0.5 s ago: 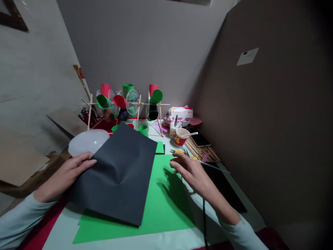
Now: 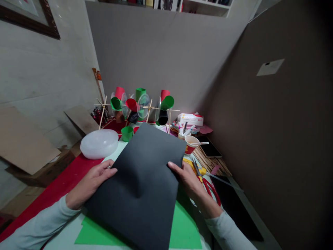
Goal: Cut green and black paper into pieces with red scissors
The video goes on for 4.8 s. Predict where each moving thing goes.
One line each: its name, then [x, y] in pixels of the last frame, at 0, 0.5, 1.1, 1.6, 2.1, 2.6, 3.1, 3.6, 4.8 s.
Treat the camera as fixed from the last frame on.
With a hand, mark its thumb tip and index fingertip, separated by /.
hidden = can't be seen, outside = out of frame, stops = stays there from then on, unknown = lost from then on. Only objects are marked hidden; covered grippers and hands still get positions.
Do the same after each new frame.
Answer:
large black paper sheet: [139, 184] [134, 199] [137, 190] [138, 187] [135, 188] [135, 187] [135, 190] [134, 192] [135, 204]
stack of small green and black paper pieces: [164, 151] [164, 151] [164, 151] [145, 150] [148, 150] [147, 150] [149, 150] [148, 148] [147, 156]
left hand: [119, 168]/[116, 165] [126, 176]/[133, 169] [126, 173]/[129, 172] [126, 175]/[131, 172] [125, 174]/[132, 170] [125, 174]/[133, 170] [125, 175]/[133, 171] stops
right hand: [169, 161]/[167, 159] [158, 174]/[157, 169] [161, 176]/[162, 164] [159, 151]/[159, 147] [160, 149]/[159, 144] [160, 146]/[159, 144] [161, 146]/[161, 144] [162, 144]/[163, 142] [164, 151]/[167, 157]

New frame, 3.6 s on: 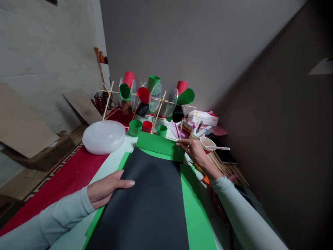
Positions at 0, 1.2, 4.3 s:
large black paper sheet: [147, 200] [148, 215] [158, 213]
stack of small green and black paper pieces: [159, 147] [162, 160] [157, 150]
left hand: [138, 182]/[141, 173] [138, 184]/[141, 172] [138, 198]/[137, 198]
right hand: [176, 144]/[175, 141] [183, 155]/[184, 161] [168, 151]/[167, 146]

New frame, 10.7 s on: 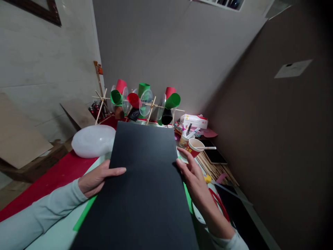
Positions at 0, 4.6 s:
large black paper sheet: [142, 184] [146, 177]
left hand: [128, 169]/[131, 158] [107, 156]/[105, 136]
right hand: [176, 159]/[175, 150] [174, 172]/[177, 167]

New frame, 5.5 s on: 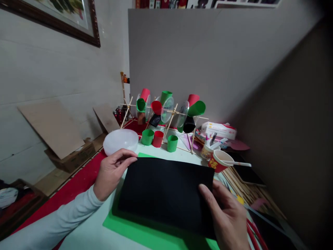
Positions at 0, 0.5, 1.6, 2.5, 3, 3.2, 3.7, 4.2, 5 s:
large black paper sheet: [166, 194] [167, 207] [173, 187] [153, 199] [154, 202] [154, 201] [154, 200] [153, 205] [152, 220]
left hand: [137, 156]/[136, 158] [160, 181]/[157, 183] [163, 170]/[163, 167] [154, 182]/[149, 192] [154, 184]/[150, 192] [153, 184]/[150, 191] [153, 183]/[150, 191] [151, 184]/[144, 194] [184, 207]/[192, 194]
right hand: [199, 186]/[201, 185] [200, 185]/[199, 191] [202, 181]/[194, 172] [153, 234]/[163, 192] [157, 215]/[171, 180] [158, 211]/[171, 179] [162, 199]/[175, 173] [160, 226]/[170, 188] [159, 224]/[170, 195]

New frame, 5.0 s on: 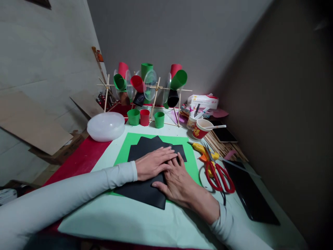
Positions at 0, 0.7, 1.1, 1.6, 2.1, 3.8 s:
left hand: [170, 167]/[177, 157] [173, 171]/[175, 153] [172, 166]/[176, 151] [176, 167]/[176, 149] [178, 157]/[178, 141] [175, 183]/[186, 164]
right hand: [151, 183]/[159, 162] [155, 218]/[150, 194] [156, 216]/[152, 193] [155, 212]/[149, 193] [145, 201]/[142, 195] unknown

